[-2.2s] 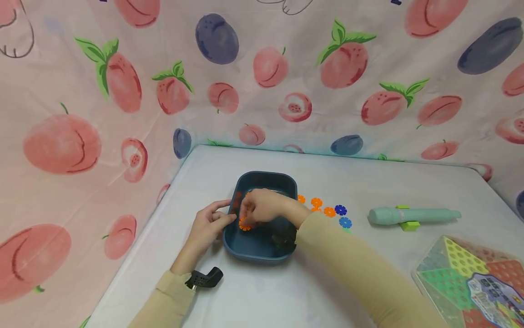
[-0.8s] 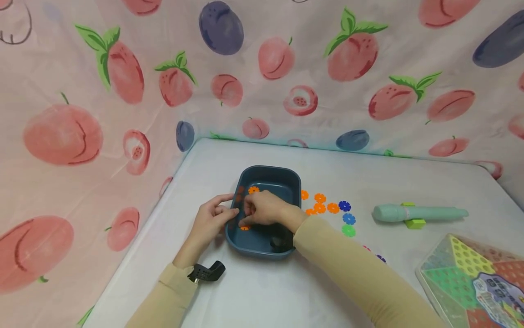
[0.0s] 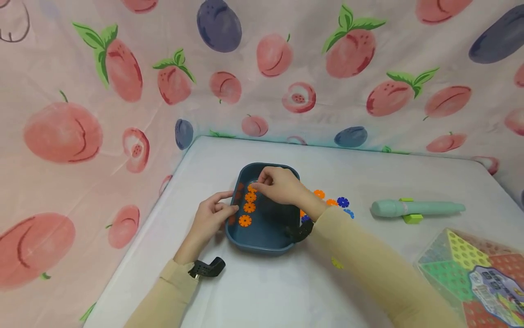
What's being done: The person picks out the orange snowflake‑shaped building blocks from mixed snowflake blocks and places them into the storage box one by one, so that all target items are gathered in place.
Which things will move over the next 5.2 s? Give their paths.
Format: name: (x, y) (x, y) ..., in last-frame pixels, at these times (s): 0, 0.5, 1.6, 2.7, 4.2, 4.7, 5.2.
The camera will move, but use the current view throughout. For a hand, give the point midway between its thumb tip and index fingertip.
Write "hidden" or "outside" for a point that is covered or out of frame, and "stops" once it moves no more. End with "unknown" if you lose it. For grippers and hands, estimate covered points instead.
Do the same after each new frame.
orange snowflake block: (332, 203) hidden (333, 204) (334, 204) (333, 204) (328, 195) (310, 183)
right hand: (258, 187) (300, 187) (333, 204) (333, 205) (332, 204) (328, 195) (308, 182)

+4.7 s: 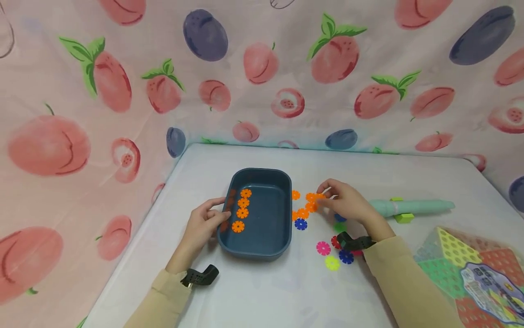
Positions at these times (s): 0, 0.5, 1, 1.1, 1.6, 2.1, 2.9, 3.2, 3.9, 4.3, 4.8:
orange snowflake block: (319, 198) (300, 187) (261, 194) (253, 199) (233, 237) (234, 243) stops
right hand: (318, 198) (297, 186) (259, 194) (252, 200) (234, 238) (235, 238) (249, 222) (282, 204) (317, 203) (315, 207) (315, 209)

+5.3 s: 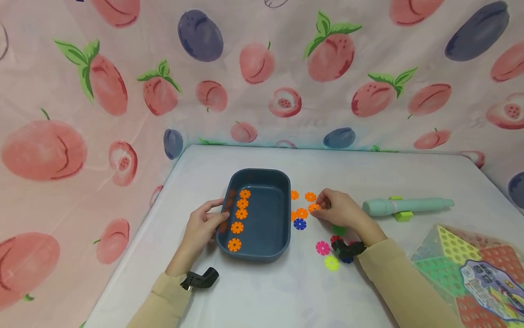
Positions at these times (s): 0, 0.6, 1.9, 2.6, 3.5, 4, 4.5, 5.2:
orange snowflake block: (314, 208) (314, 208) (285, 178) (261, 183) (254, 194) stops
right hand: (316, 209) (316, 209) (284, 179) (261, 181) (258, 191) (253, 185) (291, 178) (316, 192)

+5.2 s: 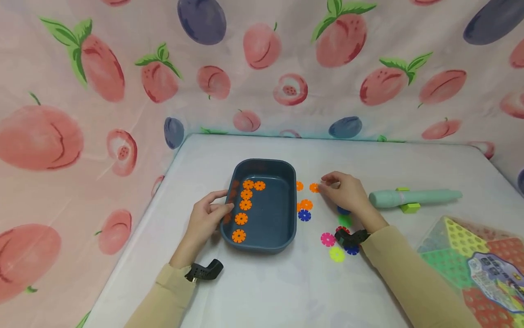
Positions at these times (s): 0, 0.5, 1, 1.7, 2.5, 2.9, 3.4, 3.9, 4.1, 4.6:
orange snowflake block: (314, 188) (314, 187) (316, 190) (316, 191) (315, 190) (314, 185) (303, 175) (276, 174) (265, 175) (257, 189)
right hand: (321, 185) (317, 188) (320, 192) (322, 192) (319, 192) (317, 185) (304, 172) (275, 170) (265, 172) (259, 185)

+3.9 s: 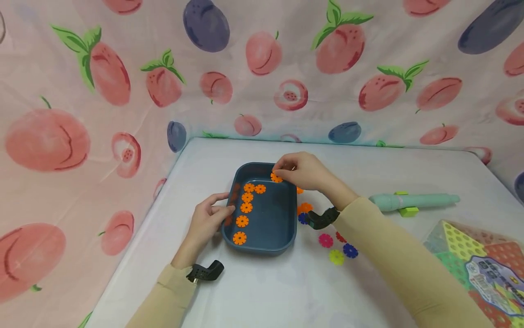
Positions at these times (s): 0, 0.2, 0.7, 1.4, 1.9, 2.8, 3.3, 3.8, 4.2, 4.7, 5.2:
orange snowflake block: (277, 177) (266, 178) (258, 192) (258, 197) stops
right hand: (275, 173) (266, 175) (260, 188) (258, 195) (256, 195) (301, 173) (310, 202) (307, 206) (309, 207) stops

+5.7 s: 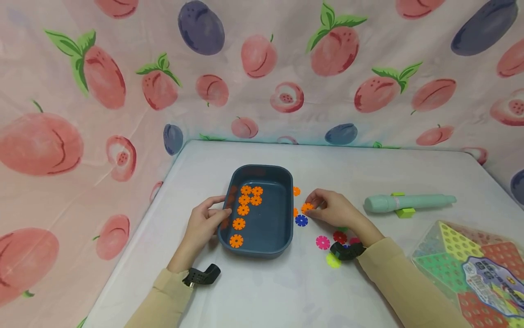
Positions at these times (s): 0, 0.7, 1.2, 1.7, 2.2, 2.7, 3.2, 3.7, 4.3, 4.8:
orange snowflake block: (308, 209) (307, 205) (298, 196) (292, 191) (270, 195) (256, 198) (252, 209) stops
right hand: (307, 209) (308, 202) (299, 195) (293, 187) (272, 191) (258, 194) (254, 205) (255, 205) (254, 203) (260, 193)

